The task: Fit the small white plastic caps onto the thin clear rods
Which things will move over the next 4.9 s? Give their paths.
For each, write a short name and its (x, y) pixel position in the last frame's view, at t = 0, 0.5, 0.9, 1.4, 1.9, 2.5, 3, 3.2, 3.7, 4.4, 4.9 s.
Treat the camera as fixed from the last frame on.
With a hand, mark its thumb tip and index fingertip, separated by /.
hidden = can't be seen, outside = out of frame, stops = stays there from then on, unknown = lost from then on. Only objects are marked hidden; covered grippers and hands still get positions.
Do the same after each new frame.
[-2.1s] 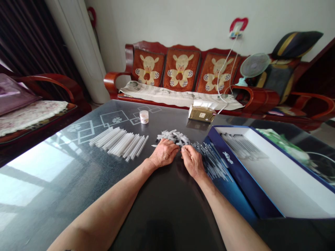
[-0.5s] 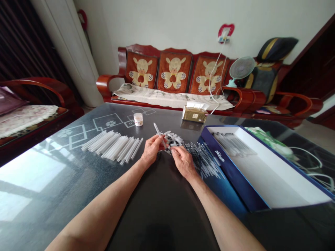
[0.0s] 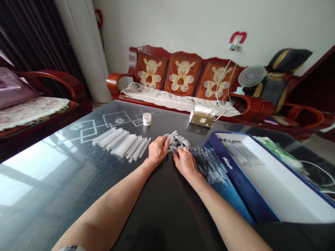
translucent white pen barrel: (171, 136) (169, 141) (173, 141) (176, 143) (178, 146) (177, 145) (177, 145) (179, 142) (196, 149) (242, 146) hidden
left hand: (169, 140)/(169, 138) (172, 142)/(172, 140) (175, 145)/(175, 142) (175, 146)/(176, 142) (176, 148)/(177, 146) (177, 148)/(175, 148) (176, 147)/(174, 147) (177, 147)/(176, 144) (179, 149)/(180, 138) (170, 145)/(175, 141) (160, 139)/(161, 138)
right hand: (175, 153)/(174, 153) (184, 144)/(184, 141) (188, 142)/(186, 140) (188, 142)/(188, 140) (190, 140)/(191, 140) (187, 141)/(186, 140) (185, 141)/(185, 142) (185, 142)/(185, 143) (205, 151)/(200, 151) (244, 148)/(243, 150) (180, 151)/(175, 149)

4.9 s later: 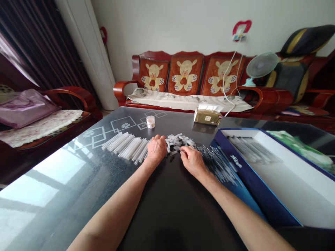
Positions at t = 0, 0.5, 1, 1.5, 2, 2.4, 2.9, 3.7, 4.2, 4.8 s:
translucent white pen barrel: hidden (155, 153) (166, 157) (170, 149) hidden hidden hidden (155, 150) stops
thin clear pen refill: hidden hidden hidden hidden hidden hidden (216, 152) (204, 142) (196, 144) hidden
left hand: (164, 140)/(165, 139) (157, 142)/(160, 142) (164, 155)/(169, 153) (171, 152)/(170, 152) (175, 145)/(176, 142) (176, 145)/(176, 142) (177, 146)/(177, 143) (179, 147)/(178, 145) (179, 147)/(181, 144) (177, 146)/(181, 142)
right hand: (183, 151)/(179, 150) (184, 153)/(178, 152) (185, 152)/(181, 151) (185, 151)/(180, 151) (187, 151)/(182, 149) (212, 156)/(216, 163) (215, 155)/(218, 161) (196, 139)/(192, 140) (186, 142)/(182, 142) (189, 140)/(191, 141)

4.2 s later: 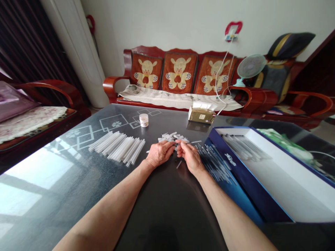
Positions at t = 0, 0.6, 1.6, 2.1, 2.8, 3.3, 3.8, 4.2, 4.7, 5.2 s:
translucent white pen barrel: (149, 151) (150, 150) (149, 151) (150, 151) (150, 147) (151, 147) (151, 147) (152, 147) (152, 147) (154, 145)
right hand: (181, 142)/(176, 141) (184, 139)/(186, 140) (177, 145)/(177, 143) (176, 145)/(176, 143) (178, 146)/(176, 145) (179, 147)/(178, 147) (179, 148)/(178, 148) (181, 146)/(179, 152) (180, 146)/(179, 153) (181, 143)/(179, 150)

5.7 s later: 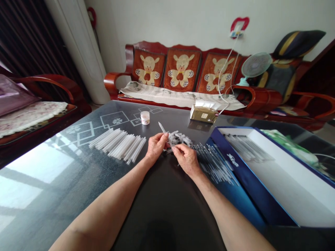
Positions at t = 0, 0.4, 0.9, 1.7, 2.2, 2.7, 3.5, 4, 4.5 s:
translucent white pen barrel: (163, 130) (160, 129) (172, 139) (174, 143) (176, 145) (178, 145) (178, 143) (173, 133) (173, 143)
left hand: (169, 134)/(169, 140) (162, 133)/(163, 131) (171, 141)/(172, 140) (174, 147)/(174, 149) (175, 148)/(175, 151) (179, 145)/(177, 154) (177, 146)/(176, 143) (168, 137)/(168, 136) (171, 146)/(169, 148)
right hand: (173, 148)/(172, 150) (171, 155)/(166, 150) (183, 144)/(180, 141) (189, 142)/(186, 139) (185, 143)/(184, 139) (189, 138)/(186, 136) (189, 139)/(186, 138) (184, 142)/(182, 138) (176, 148)/(172, 143)

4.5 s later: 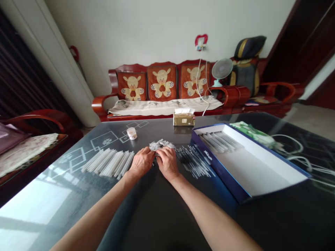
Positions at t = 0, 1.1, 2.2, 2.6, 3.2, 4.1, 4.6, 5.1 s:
translucent white pen barrel: hidden hidden hidden (130, 152) (148, 149) hidden hidden hidden
thin clear pen refill: (166, 167) (166, 167) (166, 167) (166, 167) (166, 167) (175, 150) (182, 145) (171, 151)
left hand: (155, 154)/(155, 156) (141, 154)/(144, 151) (130, 159)/(131, 160) (131, 157)/(134, 152) (152, 152)/(152, 150) (155, 154)/(157, 151) (158, 157)/(160, 154) (159, 158)/(162, 154)
right hand: (159, 155)/(155, 151) (224, 136)/(222, 138) (169, 159)/(165, 160) (170, 159)/(166, 159) (171, 160)/(165, 158) (171, 156)/(168, 154) (180, 145)/(183, 141) (174, 149)/(173, 147)

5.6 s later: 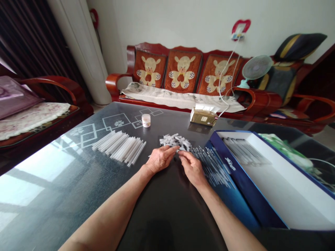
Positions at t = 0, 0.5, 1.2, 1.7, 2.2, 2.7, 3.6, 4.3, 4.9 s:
translucent white pen barrel: (150, 155) (150, 156) (151, 156) (152, 156) (152, 157) (152, 152) (152, 154) (152, 155) (176, 151)
left hand: (174, 153)/(178, 147) (173, 152)/(176, 147) (176, 157)/(177, 153) (176, 157)/(178, 154) (176, 157)/(177, 156) (177, 156)/(177, 155) (175, 155)/(173, 157) stops
right hand: (182, 156)/(179, 153) (177, 160)/(173, 158) (182, 156)/(182, 154) (180, 156)/(180, 154) stops

